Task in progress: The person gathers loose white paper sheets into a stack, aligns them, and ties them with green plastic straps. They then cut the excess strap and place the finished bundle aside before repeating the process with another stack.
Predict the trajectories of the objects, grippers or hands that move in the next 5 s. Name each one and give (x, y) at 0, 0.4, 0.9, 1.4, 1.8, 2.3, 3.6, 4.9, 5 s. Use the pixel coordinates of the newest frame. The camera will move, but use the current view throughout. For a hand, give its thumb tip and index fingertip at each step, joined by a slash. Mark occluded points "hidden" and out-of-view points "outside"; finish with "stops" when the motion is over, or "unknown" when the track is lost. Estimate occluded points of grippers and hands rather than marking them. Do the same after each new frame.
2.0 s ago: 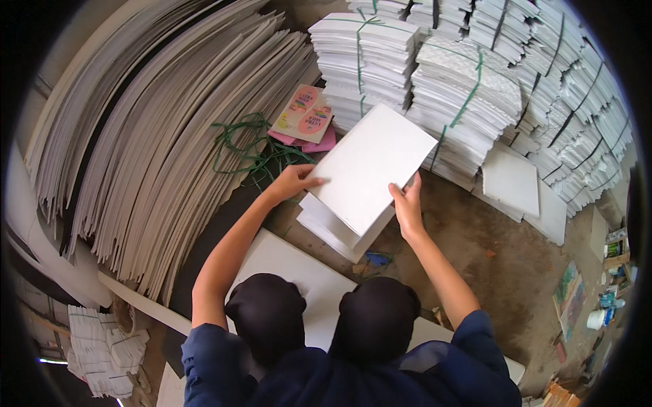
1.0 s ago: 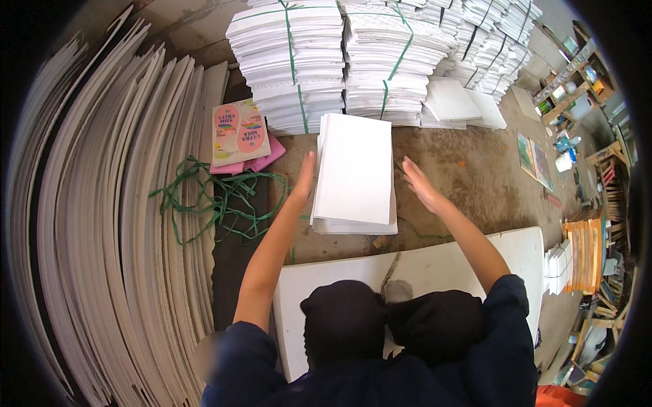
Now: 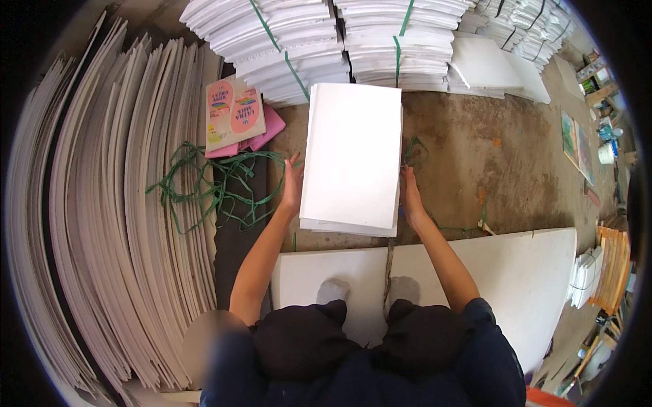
stack of white sheets: (352, 159) (354, 161) (355, 158) (355, 158) (350, 157) (355, 156) (366, 160) (337, 163) (336, 161)
right hand: (410, 167)/(401, 164) (401, 170)/(382, 170) (408, 165)/(396, 164) (383, 173)/(405, 147) (406, 126)/(415, 113) (398, 103)/(403, 95) (423, 148)/(420, 143) (367, 150)/(382, 138) (363, 149)/(381, 136)

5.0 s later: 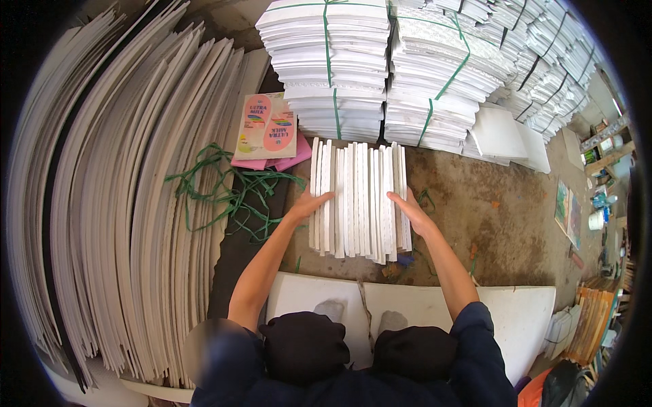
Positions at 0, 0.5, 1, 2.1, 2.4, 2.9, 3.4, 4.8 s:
stack of white sheets: (360, 200) (364, 164) (367, 176) (393, 203) (384, 207) (372, 210) stops
left hand: (334, 195)/(321, 183) (333, 205)/(303, 173) (333, 224)/(311, 192) (350, 211)/(351, 209) (342, 216)/(347, 213) (334, 193)/(323, 186) (359, 200)/(334, 183) (302, 193)/(305, 189)
right hand: (389, 196)/(402, 186) (398, 212)/(426, 179) (389, 226)/(417, 194) (417, 204)/(406, 190) (396, 210)/(386, 197) (386, 217)/(379, 196) (404, 201)/(416, 184) (441, 232)/(444, 216)

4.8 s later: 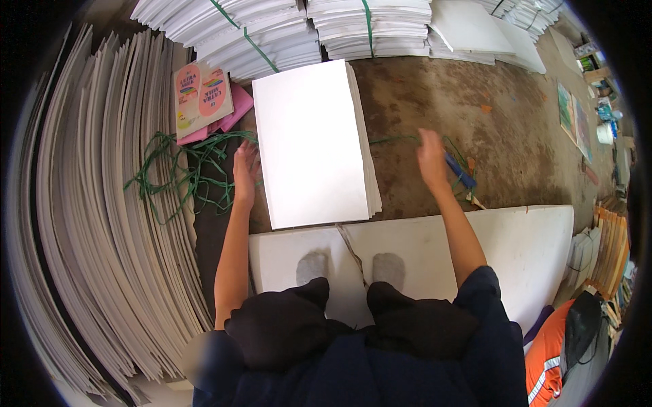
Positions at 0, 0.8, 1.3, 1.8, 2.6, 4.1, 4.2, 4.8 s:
green plastic strap: (392, 139) (384, 133) (269, 143) (261, 172) (351, 113) (290, 114) (295, 115) (321, 124)
left hand: (240, 149)/(249, 141) (268, 167)/(265, 157) (272, 149)/(269, 142) (242, 188)/(242, 191) (307, 107)/(311, 113) (255, 115)/(257, 132) (255, 116)/(257, 133) (257, 128)/(266, 137)
right hand: (422, 148)/(421, 129) (401, 131)/(410, 138) (400, 134)/(405, 135) (414, 164)/(419, 166) (334, 83)/(327, 99) (409, 23)/(413, 41) (430, 16)/(429, 33) (537, 51)/(526, 41)

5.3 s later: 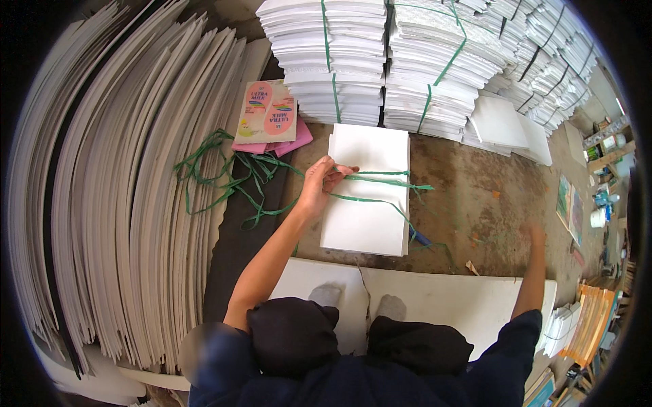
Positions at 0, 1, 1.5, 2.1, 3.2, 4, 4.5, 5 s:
stack of white sheets: (367, 190) (367, 190) (367, 190) (367, 190) (351, 195) (349, 181) (356, 182) (356, 182)
green plastic strap: (379, 177) (362, 178) (363, 179) (370, 179) (360, 207) (339, 209) (350, 201) (349, 197)
left hand: (330, 160)/(333, 172) (323, 168)/(318, 184) (329, 223)/(320, 231) (343, 262)/(341, 266) (313, 233)/(334, 230) (288, 189)/(300, 187) (272, 179)/(276, 181) (339, 200)/(334, 190)
right hand: (515, 216)/(518, 220) (411, 178)/(411, 186) (391, 131)/(393, 132) (372, 122)/(370, 120) (396, 146)/(387, 156) (415, 191)/(400, 193) (378, 234)/(394, 227) (383, 211)/(390, 214)

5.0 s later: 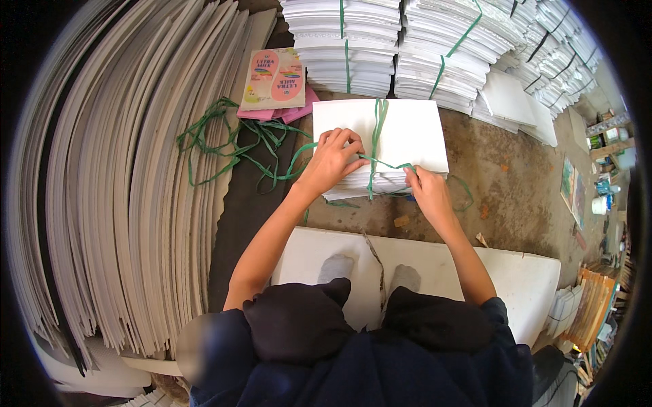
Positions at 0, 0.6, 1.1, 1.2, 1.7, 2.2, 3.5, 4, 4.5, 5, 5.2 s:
green plastic strap: (374, 159) (374, 145) (386, 149) (387, 149) (389, 154) (391, 142) (385, 125) (395, 105) (386, 125) stops
left hand: (365, 160)/(360, 151) (357, 146)/(349, 153) (360, 114)/(354, 110) (364, 113)/(360, 108) (364, 109)/(362, 116) (351, 124)/(337, 136) (363, 90)/(363, 104) (388, 88)/(394, 99) (345, 129)/(333, 134) (317, 125)/(320, 136) (312, 113)/(315, 134)
right hand: (407, 176)/(415, 180) (369, 191)/(382, 192) (392, 198)/(395, 197) (393, 199)/(394, 198) (414, 193)/(408, 187) (434, 169)/(432, 173) (463, 151)/(464, 165) (482, 127)/(476, 142) (470, 96)/(472, 114) (466, 118)/(471, 137) (471, 114)/(474, 134)

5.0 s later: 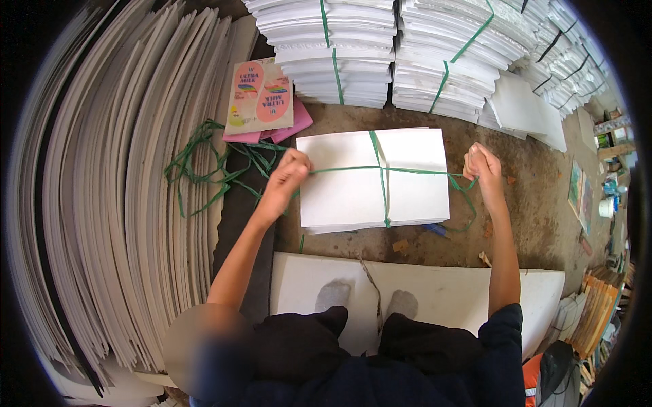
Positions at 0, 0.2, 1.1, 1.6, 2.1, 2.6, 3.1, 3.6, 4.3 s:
stack of white sheets: (374, 180) (374, 180) (374, 177) (372, 174) (374, 167) stops
green plastic strap: (382, 168) (378, 168) (376, 165) (374, 168) (380, 151) (381, 158) (373, 153) (372, 161) (381, 189)
left hand: (302, 163)/(307, 173) (293, 152)/(300, 175) (296, 190)/(316, 198) (312, 219)/(322, 221) (293, 186)/(307, 182) (287, 194)/(297, 196) (286, 201)/(294, 198) (304, 206)/(312, 207) (306, 203)/(313, 202)
right hand: (475, 146)/(479, 167) (481, 143)/(483, 165) (457, 177)/(447, 175) (456, 159)/(444, 160) (460, 169)/(448, 169) (465, 163)/(457, 170) (407, 230)/(408, 222) (382, 237)/(379, 220) (370, 235)/(365, 221)

